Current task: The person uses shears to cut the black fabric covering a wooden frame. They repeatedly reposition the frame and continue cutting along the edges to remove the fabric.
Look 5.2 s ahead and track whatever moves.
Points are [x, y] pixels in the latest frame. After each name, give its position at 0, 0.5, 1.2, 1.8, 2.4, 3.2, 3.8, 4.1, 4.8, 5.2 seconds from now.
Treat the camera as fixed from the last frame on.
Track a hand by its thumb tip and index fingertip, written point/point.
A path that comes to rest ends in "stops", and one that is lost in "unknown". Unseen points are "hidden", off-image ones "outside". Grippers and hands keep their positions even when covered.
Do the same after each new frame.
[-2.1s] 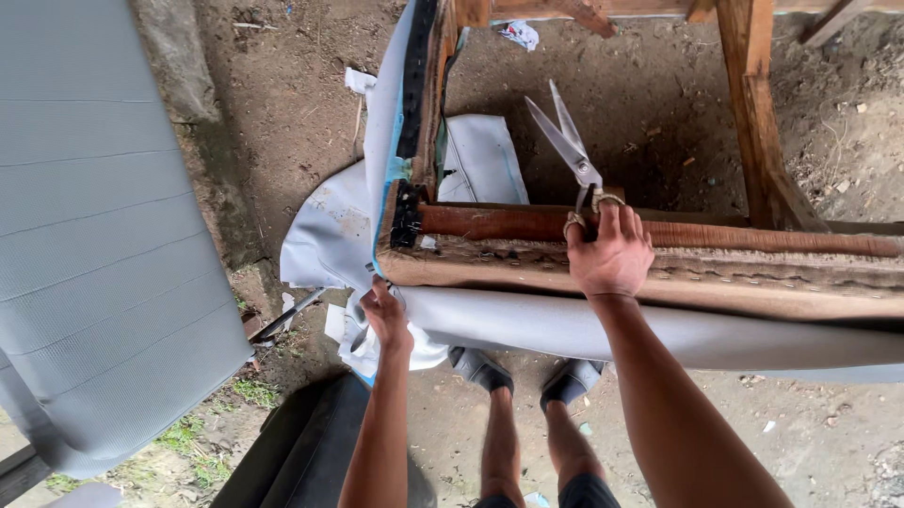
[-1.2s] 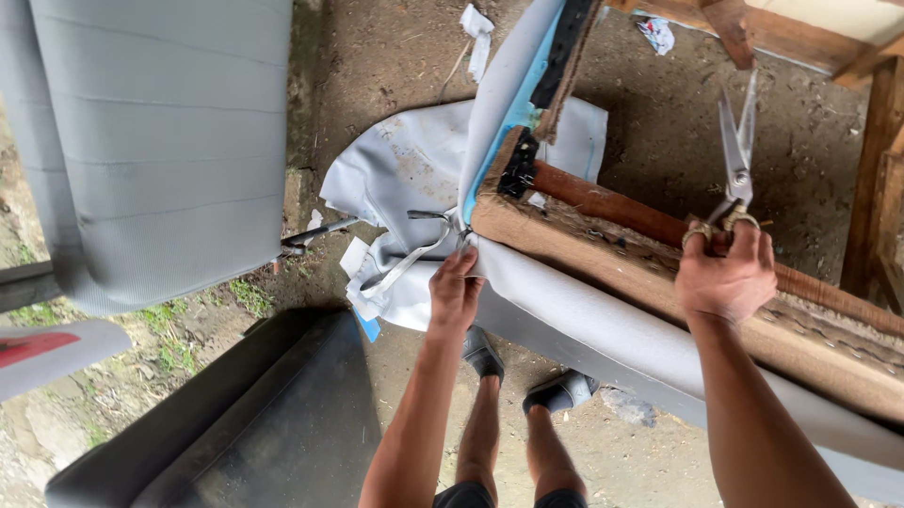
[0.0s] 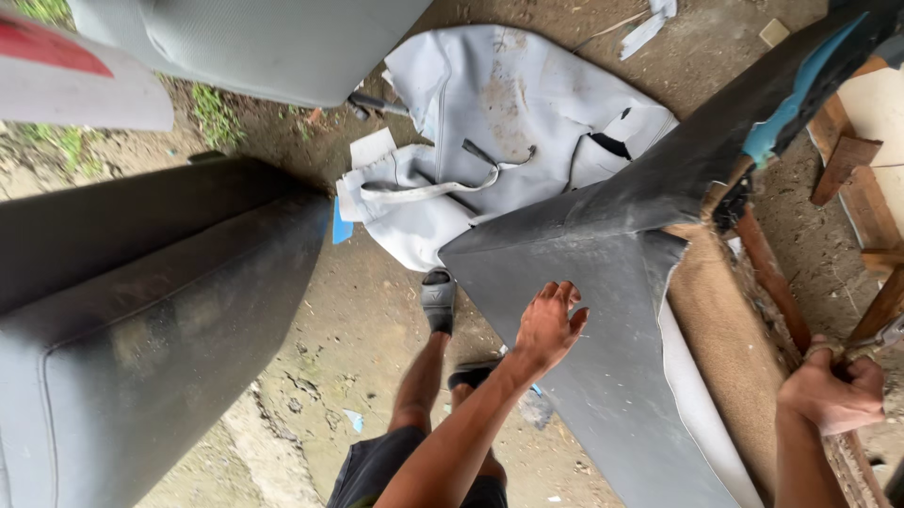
large metal shears: [869, 346] [869, 349] [877, 339] [881, 338] [873, 376] [688, 489] [771, 328] [738, 314] [714, 317] [702, 309]
black fabric cover with white backing: [607, 353] [607, 353] [607, 353] [612, 380] [613, 387] [613, 387] [601, 397] [595, 400] [603, 402] [605, 400]
left hand: [586, 310]/[574, 298] [521, 325]/[513, 309] [617, 273]/[594, 281] [610, 282]/[606, 271] [660, 408]/[644, 384] outside/[656, 476] [605, 292]/[601, 288] [605, 298]/[597, 296] [604, 303]/[599, 300] [595, 307]/[592, 300]
right hand: [825, 352]/[835, 364] [824, 354]/[829, 368] [832, 353]/[832, 368] [817, 353]/[827, 372] [801, 375]/[805, 377] [721, 474]/[699, 447] [702, 291]/[728, 280] [690, 286]/[706, 296] [676, 293]/[680, 270] [647, 282]/[676, 279]

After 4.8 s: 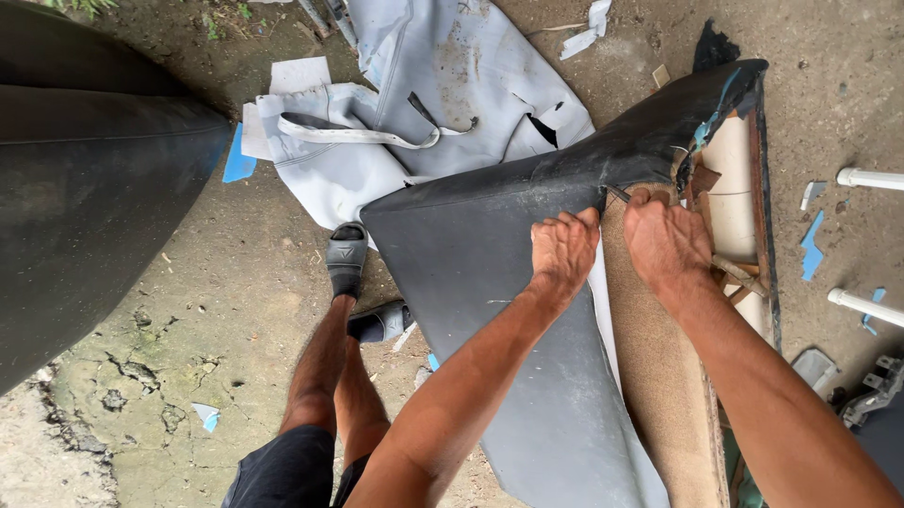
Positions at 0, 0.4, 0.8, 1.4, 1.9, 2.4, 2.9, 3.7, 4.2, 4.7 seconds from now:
large metal shears: [681, 240] [675, 231] [685, 240] [673, 227] [693, 243] [700, 251] [695, 260] [707, 239] [696, 240] [694, 241]
black fabric cover with white backing: [537, 353] [538, 351] [546, 358] [547, 360] [546, 357] [561, 332] [531, 321] [531, 323] [516, 321] [535, 310]
left hand: [574, 236]/[572, 232] [564, 242]/[566, 231] [565, 248]/[565, 241] [560, 246]/[564, 241] [564, 251]/[562, 240] [620, 201]/[608, 181] [520, 98]/[523, 100] [510, 133]/[497, 137] [515, 153]/[502, 165] [528, 162]/[536, 153]
right hand: [651, 219]/[654, 201] [633, 205]/[651, 207] [630, 213]/[648, 212] [623, 201]/[636, 195] [666, 208]/[668, 229] [698, 221]/[698, 219] [694, 220]/[692, 220] [697, 206]/[699, 210] [690, 205]/[692, 210] [688, 209]/[687, 213]

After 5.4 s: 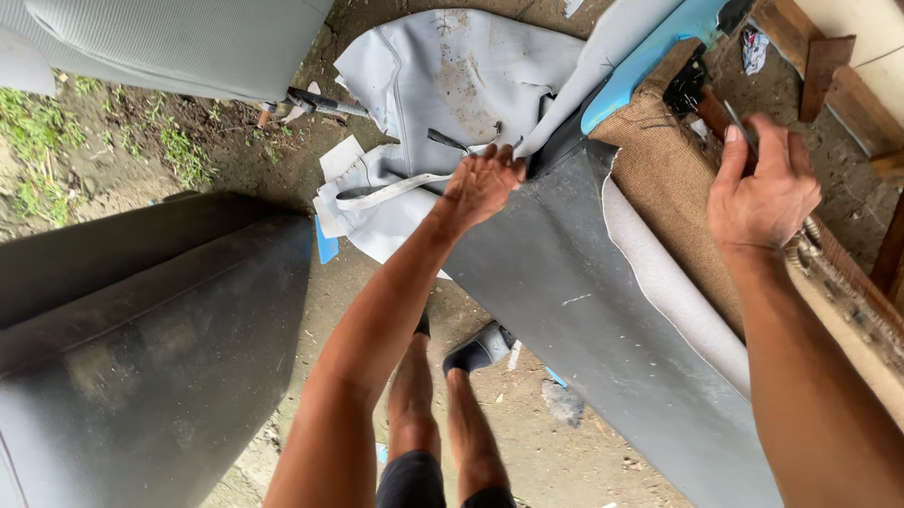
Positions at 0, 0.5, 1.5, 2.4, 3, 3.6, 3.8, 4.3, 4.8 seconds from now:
large metal shears: [763, 172] [709, 320] [513, 273] [497, 298] [492, 351] [491, 359] [480, 355] [488, 384] [483, 393]
black fabric cover with white backing: [607, 303] [594, 295] [595, 299] [610, 298] [606, 294] [610, 292] [586, 282] [588, 310] [598, 329]
left hand: [506, 181]/[509, 171] [514, 188]/[513, 187] [510, 167]/[508, 170] [480, 111]/[473, 111] [510, 138]/[515, 132] [510, 122]/[507, 116] [558, 166]/[544, 201] [542, 208]/[544, 215] [524, 227]/[527, 239]
right hand: [741, 139]/[742, 132] [697, 286]/[686, 276] [511, 247]/[512, 259] [491, 281]/[489, 290] [491, 321]/[487, 337] [479, 331]/[474, 343] [468, 332]/[465, 345] [476, 350]/[471, 362] [480, 344]/[471, 366]

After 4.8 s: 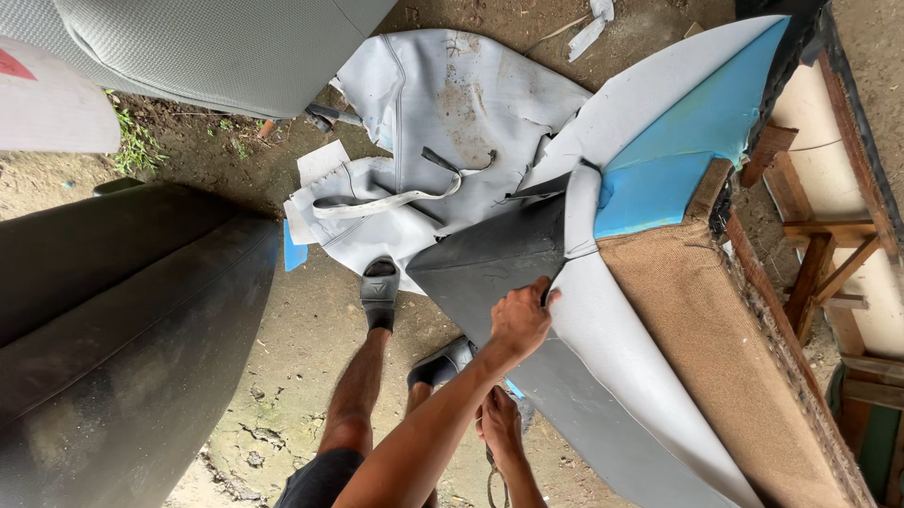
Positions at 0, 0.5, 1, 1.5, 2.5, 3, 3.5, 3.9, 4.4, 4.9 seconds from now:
large metal shears: [489, 435] [488, 422] [494, 436] [504, 454] outside outside outside outside outside outside
black fabric cover with white backing: [593, 374] [613, 382] [605, 400] [614, 409] [614, 409] [614, 409] [636, 406] [630, 411] [622, 413] [624, 429]
left hand: [556, 291]/[552, 299] [531, 293]/[521, 295] [518, 287]/[501, 276] [487, 420]/[470, 416] [553, 470]/[542, 464] outside outside outside outside outside
right hand: [486, 386]/[475, 406] [482, 400]/[471, 414] [485, 421]/[478, 435] [504, 451]/[499, 439] outside outside outside outside outside outside

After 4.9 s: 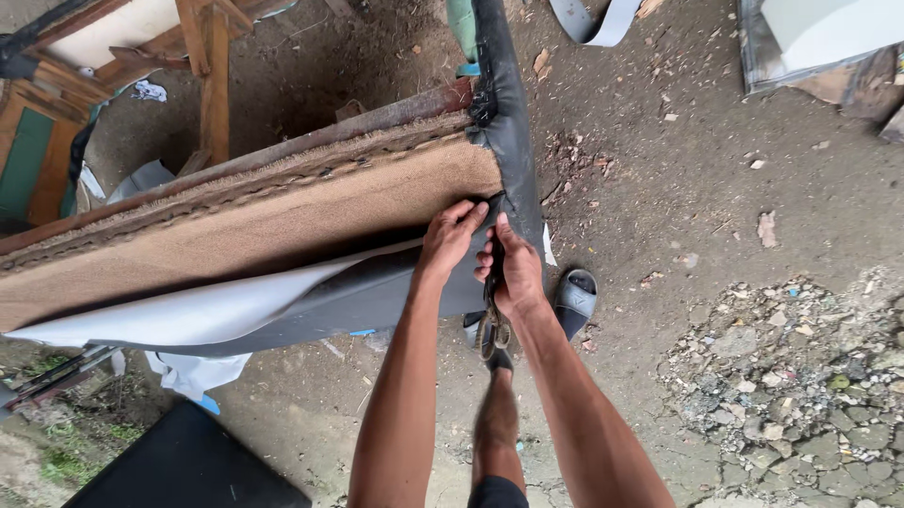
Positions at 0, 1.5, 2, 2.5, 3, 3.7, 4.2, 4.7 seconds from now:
large metal shears: [494, 289] [508, 288] [504, 282] [499, 298] [539, 382] [549, 377] [583, 306] [877, 156]
black fabric cover with white backing: [290, 310] [296, 305] [305, 299] [287, 300] [281, 301] [268, 301] [274, 276] [295, 238]
left hand: [485, 204]/[484, 214] [490, 210]/[486, 212] [491, 204]/[489, 208] [491, 205]/[485, 206] [482, 144]/[474, 167] [477, 134]/[486, 145] [474, 140]/[482, 146] [518, 118]/[507, 153]
right hand: [505, 215]/[490, 237] [507, 229]/[499, 249] [514, 219]/[500, 240] [511, 228]/[501, 252] [532, 324]/[524, 341] [545, 322]/[534, 337] [561, 247]/[551, 266] [830, 91]/[807, 122]

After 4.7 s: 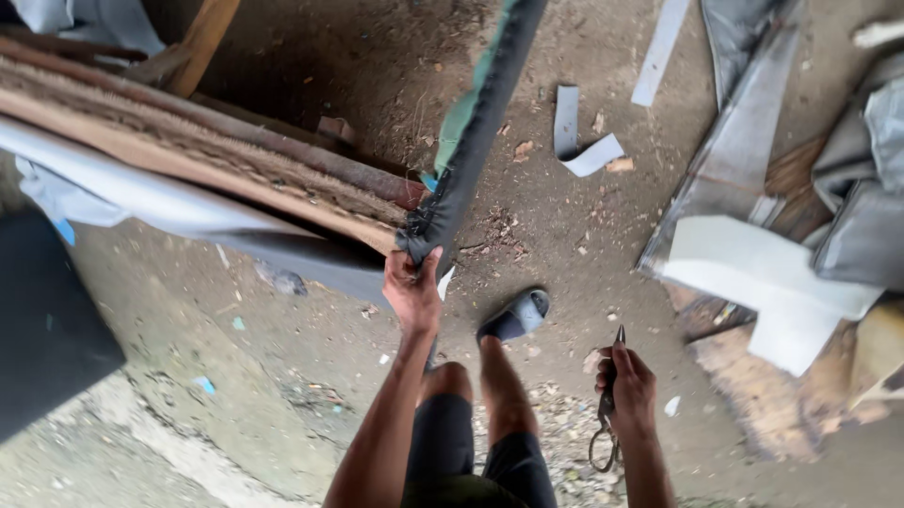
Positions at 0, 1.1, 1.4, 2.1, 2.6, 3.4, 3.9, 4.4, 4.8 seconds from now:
large metal shears: [610, 398] [330, 165] [430, 112] [489, 121] [520, 255] [495, 259] [402, 164] [340, 189] [365, 197]
black fabric cover with white backing: [226, 223] [203, 251] [224, 210] [210, 222] [210, 222] [218, 220] [250, 317] [300, 351] [310, 351]
left hand: [438, 249]/[417, 265] [421, 227]/[408, 249] [423, 230]/[404, 253] [497, 138]/[518, 166] [497, 280]/[506, 289] [434, 258]/[428, 260] [418, 260]/[404, 263] [411, 267]/[400, 265] [411, 267]/[400, 266]
right hand: [618, 346]/[600, 352] [303, 205]/[318, 201] [410, 130]/[431, 130] [520, 97]/[509, 117] [551, 209]/[523, 216] [465, 257]/[476, 263] [407, 240]/[404, 227] [394, 249]/[386, 230] [405, 242]/[406, 232]

